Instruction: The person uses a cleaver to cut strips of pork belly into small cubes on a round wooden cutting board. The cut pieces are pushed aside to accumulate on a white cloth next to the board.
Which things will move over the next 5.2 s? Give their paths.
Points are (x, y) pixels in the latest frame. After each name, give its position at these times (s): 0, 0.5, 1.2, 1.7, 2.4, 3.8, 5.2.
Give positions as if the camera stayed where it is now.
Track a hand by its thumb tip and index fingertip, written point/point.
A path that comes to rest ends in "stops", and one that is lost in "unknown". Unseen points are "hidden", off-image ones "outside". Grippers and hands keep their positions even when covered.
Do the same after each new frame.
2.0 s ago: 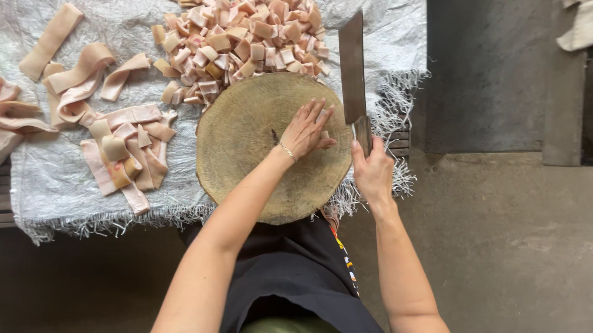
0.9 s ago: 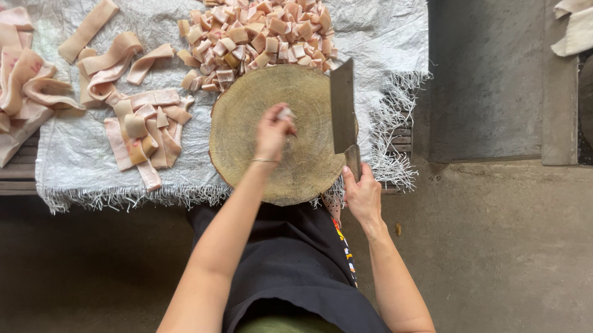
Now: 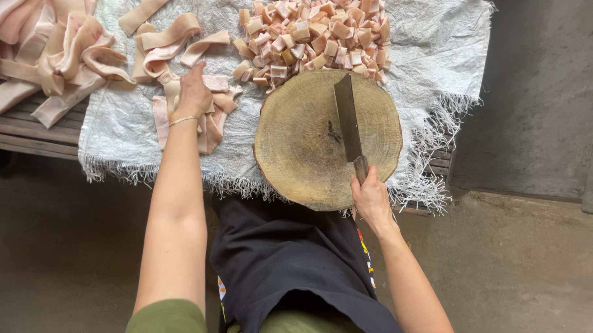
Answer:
steel cleaver: (349, 125) (356, 121) (370, 128) (360, 124) (347, 114) (363, 91) (311, 139)
flat pink pork strip: (211, 83) (200, 83) (324, 134) (316, 138) (308, 138) (318, 136) hidden
left hand: (202, 85)/(203, 62) (197, 85)/(198, 82) (298, 123)/(295, 113) (294, 141)/(290, 136) (290, 141)/(287, 135) (306, 139)/(304, 136) (226, 105)/(217, 91)
right hand: (353, 176)/(365, 169) (358, 171)/(370, 165) (368, 174)/(380, 167) (362, 172)/(375, 159) (356, 168)/(366, 159) (352, 165)/(362, 160) (335, 190)/(344, 179)

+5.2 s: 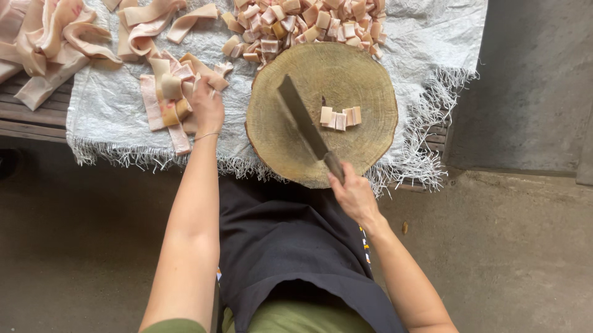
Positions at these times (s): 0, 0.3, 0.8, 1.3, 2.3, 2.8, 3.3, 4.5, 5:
steel cleaver: (305, 122) (338, 116) (346, 104) (350, 76) (374, 92) (315, 94) (328, 99) (372, 65) (330, 99)
pork strip with tan skin: (208, 75) (197, 73) (266, 82) (315, 122) (320, 115) (305, 124) (313, 118) (314, 129) (311, 125)
handful of pork cubes: (340, 117) (353, 115) (368, 112) stops
left hand: (217, 91)/(207, 76) (215, 86)/(210, 80) (252, 85)/(251, 79) (290, 127)/(289, 124) (318, 102)/(318, 97) (288, 127)/(283, 122) (299, 116)/(295, 112) (300, 122)/(297, 123) (297, 120)/(296, 118)
right hand: (330, 173)/(339, 161) (349, 168)/(359, 164) (350, 156)/(361, 155) (358, 148)/(368, 140) (370, 149)/(372, 151) (330, 152)/(342, 144) (339, 151)/(351, 146) (372, 140)/(380, 136) (350, 148)/(359, 146)

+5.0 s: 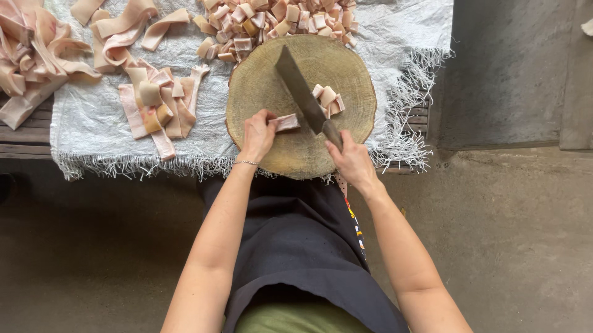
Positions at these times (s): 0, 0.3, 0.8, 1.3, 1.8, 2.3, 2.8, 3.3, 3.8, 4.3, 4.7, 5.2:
steel cleaver: (303, 94) (327, 65) (309, 95) (294, 90) (285, 112) (321, 98) (324, 95) (323, 81) (306, 91) (295, 97) (336, 57) (310, 83)
pork strip with tan skin: (285, 122) (298, 110) (294, 114) (293, 111) hidden hidden hidden hidden hidden hidden hidden hidden
narrow pork strip with ragged end: (196, 85) (196, 85) (196, 85) (196, 85) (194, 85) (194, 86) (235, 84) (292, 117) (280, 116) (286, 123) (293, 117) (284, 116)
left hand: (275, 119)/(273, 117) (287, 111)/(284, 108) (287, 110)/(287, 107) (286, 109)/(286, 105) (198, 103)/(194, 91) (195, 106)/(186, 104) (244, 107)/(250, 96) (274, 125)/(268, 111) (264, 120)/(263, 117) (273, 121)/(270, 118) (283, 119)/(281, 115) (273, 113)/(274, 110)
right hand: (328, 142)/(338, 139) (341, 132)/(351, 124) (328, 142)/(338, 138) (316, 144)/(327, 135) (314, 161)/(324, 150) (335, 149)/(347, 144) (335, 143)/(347, 141) (338, 138)/(346, 133) (325, 144)/(335, 138) (313, 149)/(326, 138) (339, 132)/(349, 126) (326, 140)/(333, 134)

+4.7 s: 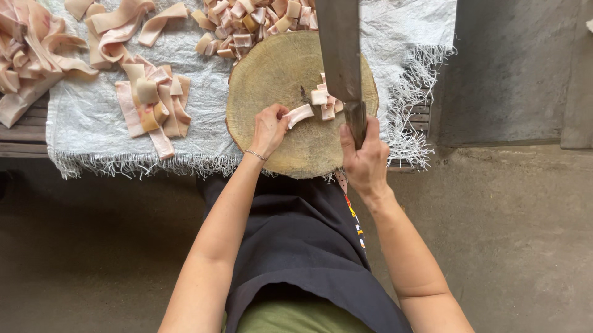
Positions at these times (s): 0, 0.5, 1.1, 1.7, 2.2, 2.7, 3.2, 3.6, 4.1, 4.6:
steel cleaver: (342, 56) (315, 81) (297, 112) (324, 101) (324, 93) (320, 92) (296, 87) (301, 76) (291, 85) (287, 110)
folded pork strip: (146, 91) (146, 91) (145, 94) (134, 91) (292, 117) (291, 124) (289, 128) (282, 127) (288, 122) (289, 127)
left hand: (288, 117)/(285, 113) (277, 111)/(278, 107) (155, 106)/(137, 97) (147, 87)/(143, 94) (280, 121)/(277, 123) (274, 119)/(276, 112) (278, 122)/(276, 119) (266, 124)/(263, 121) (277, 122)/(274, 118) (276, 127)/(282, 117)
right hand: (344, 130)/(354, 125) (330, 138)/(338, 133) (323, 161)/(332, 152) (335, 149)/(346, 147) (336, 144)/(348, 142) (333, 144)/(343, 141) (312, 138)/(324, 130) (317, 124)/(326, 118) (312, 150)/(323, 142) (309, 160)/(322, 150)

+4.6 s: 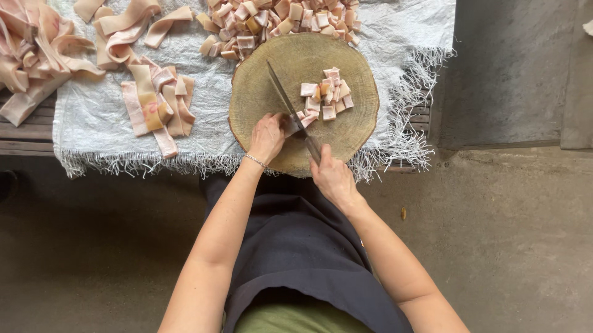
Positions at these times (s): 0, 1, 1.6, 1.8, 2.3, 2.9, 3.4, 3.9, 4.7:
steel cleaver: (291, 108) (294, 91) (299, 80) (307, 93) (294, 96) (361, 72) (324, 84) (300, 19) (337, 91)
handful of pork cubes: (328, 94) (328, 94) (328, 94) (328, 94) (328, 94) (324, 93) (316, 73) outside hidden
curved tan pork strip: (130, 15) (130, 15) (130, 15) (130, 15) (130, 15) (130, 15) (130, 15) (130, 15) (147, 5)
left hand: (279, 125)/(285, 115) (281, 110)/(275, 99) (281, 124)/(274, 108) (285, 122)/(282, 109) (285, 122)/(279, 100) (297, 116)/(294, 111) (310, 113)/(294, 79) (219, 10)/outside (168, 47)/(137, 20)
right hand: (311, 158)/(324, 149) (316, 148)/(327, 140) (320, 133)/(328, 129) (325, 143)/(334, 141) (315, 144)/(327, 134) (364, 130)/(368, 134) (322, 140)/(333, 134) (308, 87)/(315, 85) (343, 144)/(354, 142)

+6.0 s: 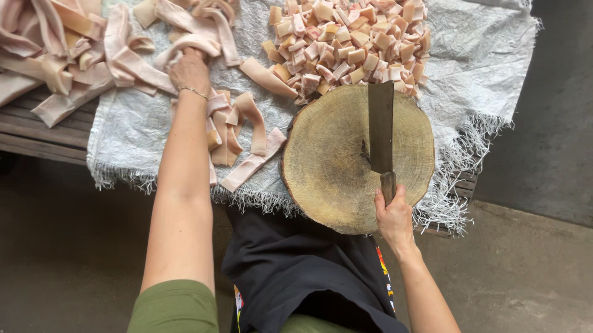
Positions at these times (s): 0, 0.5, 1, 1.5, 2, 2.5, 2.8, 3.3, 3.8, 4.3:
steel cleaver: (382, 134) (375, 131) (375, 127) (370, 137) (363, 127) (399, 118) (360, 137) (353, 143) (353, 135) (374, 132)
pale smooth pork strip: (192, 44) (195, 107) (331, 146) (339, 165) (343, 166) (343, 159) (339, 162) (347, 162) stops
left hand: (196, 60)/(190, 59) (226, 126)/(220, 115) (319, 169)/(315, 138) (319, 161)/(316, 156) (318, 163)/(314, 156) (321, 157)/(317, 150) (322, 157)/(321, 150) (330, 156)/(329, 150) (328, 151)/(326, 147) (254, 145)/(252, 137)
right hand: (378, 191)/(390, 188) (374, 188)/(388, 182) (372, 182)/(386, 178) (374, 189)/(381, 185) (365, 191)/(379, 185) (387, 190)/(394, 186) (367, 192)/(376, 190) (360, 197)/(373, 189) (361, 197)/(375, 189) (380, 199)/(384, 193)

